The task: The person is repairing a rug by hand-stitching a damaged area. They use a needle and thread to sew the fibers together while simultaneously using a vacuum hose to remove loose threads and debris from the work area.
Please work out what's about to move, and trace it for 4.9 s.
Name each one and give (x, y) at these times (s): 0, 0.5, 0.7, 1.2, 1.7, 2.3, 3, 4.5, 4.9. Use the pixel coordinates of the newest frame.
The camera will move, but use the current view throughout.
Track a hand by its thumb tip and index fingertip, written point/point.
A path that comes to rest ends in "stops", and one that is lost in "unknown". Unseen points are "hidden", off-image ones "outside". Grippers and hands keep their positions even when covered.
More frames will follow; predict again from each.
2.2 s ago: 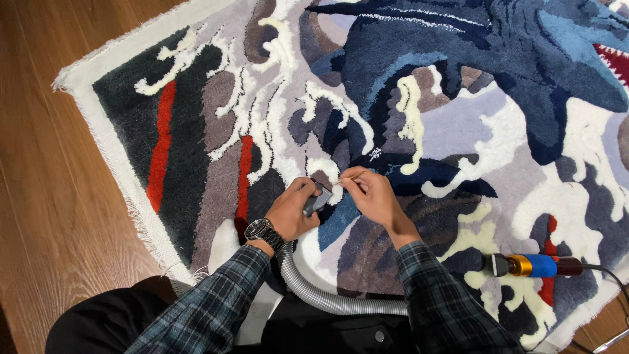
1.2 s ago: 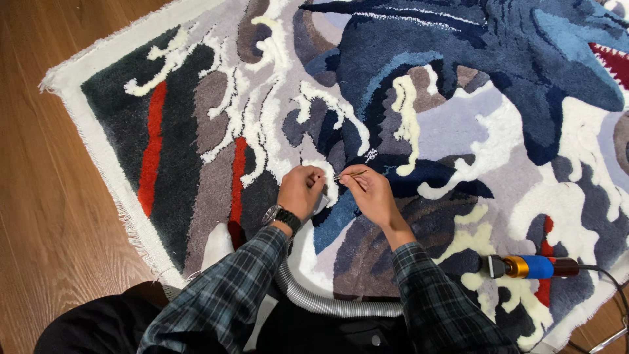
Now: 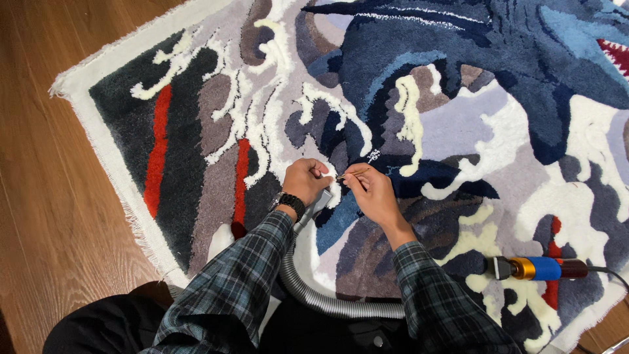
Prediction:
thin metal needle tool: (354, 173) (349, 176) (356, 169) (349, 174) (350, 174) (353, 172) (363, 164) (350, 171) (354, 168)
right hand: (350, 177)/(346, 173) (345, 177)/(340, 173) (348, 172)/(346, 169) (344, 176)/(341, 173) (343, 179)/(341, 174) (345, 176)/(343, 172) (355, 164)/(353, 162) (346, 174)/(343, 171) (350, 171)/(348, 166)

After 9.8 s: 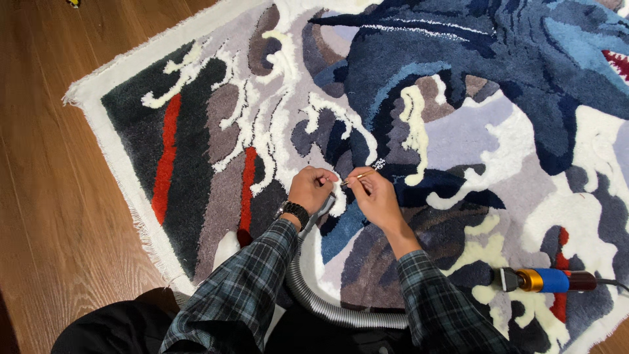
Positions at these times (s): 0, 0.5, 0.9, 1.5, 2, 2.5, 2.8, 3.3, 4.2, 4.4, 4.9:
thin metal needle tool: (358, 177) (369, 170) (363, 173) (360, 175) (359, 176) (360, 176) (370, 169) (370, 169) (360, 176) stops
right hand: (352, 180)/(350, 175) (360, 171)/(358, 168) (355, 175)/(353, 172) (354, 178)/(352, 174) (351, 181)/(347, 176) (351, 180)/(349, 175) (364, 169)/(362, 168) (363, 169)/(360, 167) (352, 179)/(350, 175) stops

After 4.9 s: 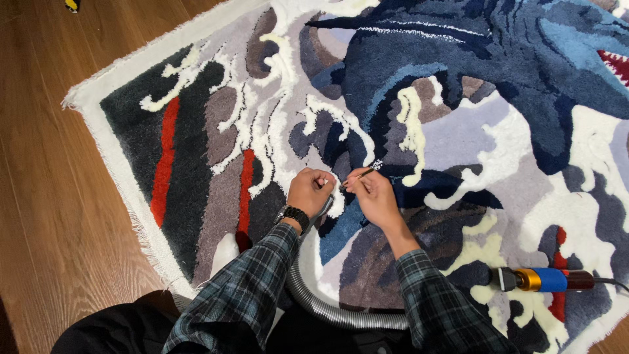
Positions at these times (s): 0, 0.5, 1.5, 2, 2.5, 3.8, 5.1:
left hand: (331, 184)/(333, 182) (335, 186)/(332, 181) (330, 184)/(333, 183) (329, 181)/(326, 185) (337, 197)/(331, 191) stops

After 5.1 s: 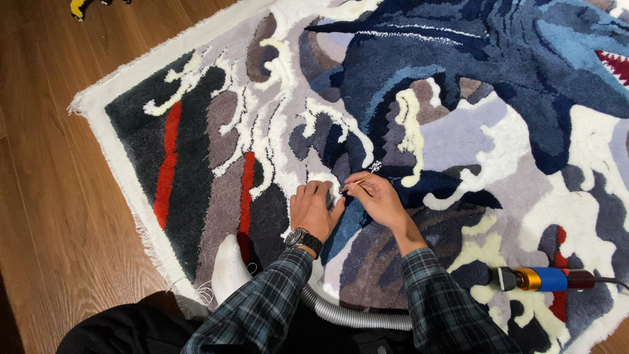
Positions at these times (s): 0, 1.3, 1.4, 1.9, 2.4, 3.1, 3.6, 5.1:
right hand: (350, 186)/(346, 179) (349, 185)/(344, 181) (353, 184)/(348, 179) (351, 185)/(346, 181) (350, 186)/(345, 180) (350, 186)/(345, 182) (349, 187)/(345, 181) (361, 176)/(356, 172)

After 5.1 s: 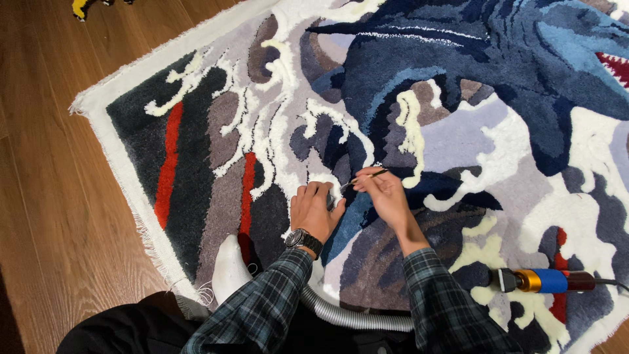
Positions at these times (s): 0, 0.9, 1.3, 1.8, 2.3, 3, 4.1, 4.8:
left hand: (343, 202)/(330, 187) (339, 210)/(342, 193) (336, 214)/(345, 192) (337, 215)/(346, 193) (336, 215)/(347, 194) (337, 215)/(346, 194) (338, 216)/(341, 199) (338, 220)/(342, 206)
right hand: (362, 177)/(357, 172) (356, 178)/(356, 172) (353, 183)/(352, 177) (349, 189)/(346, 185) (355, 181)/(353, 175) (350, 185)/(348, 179) (355, 186)/(353, 179) (359, 181)/(357, 176)

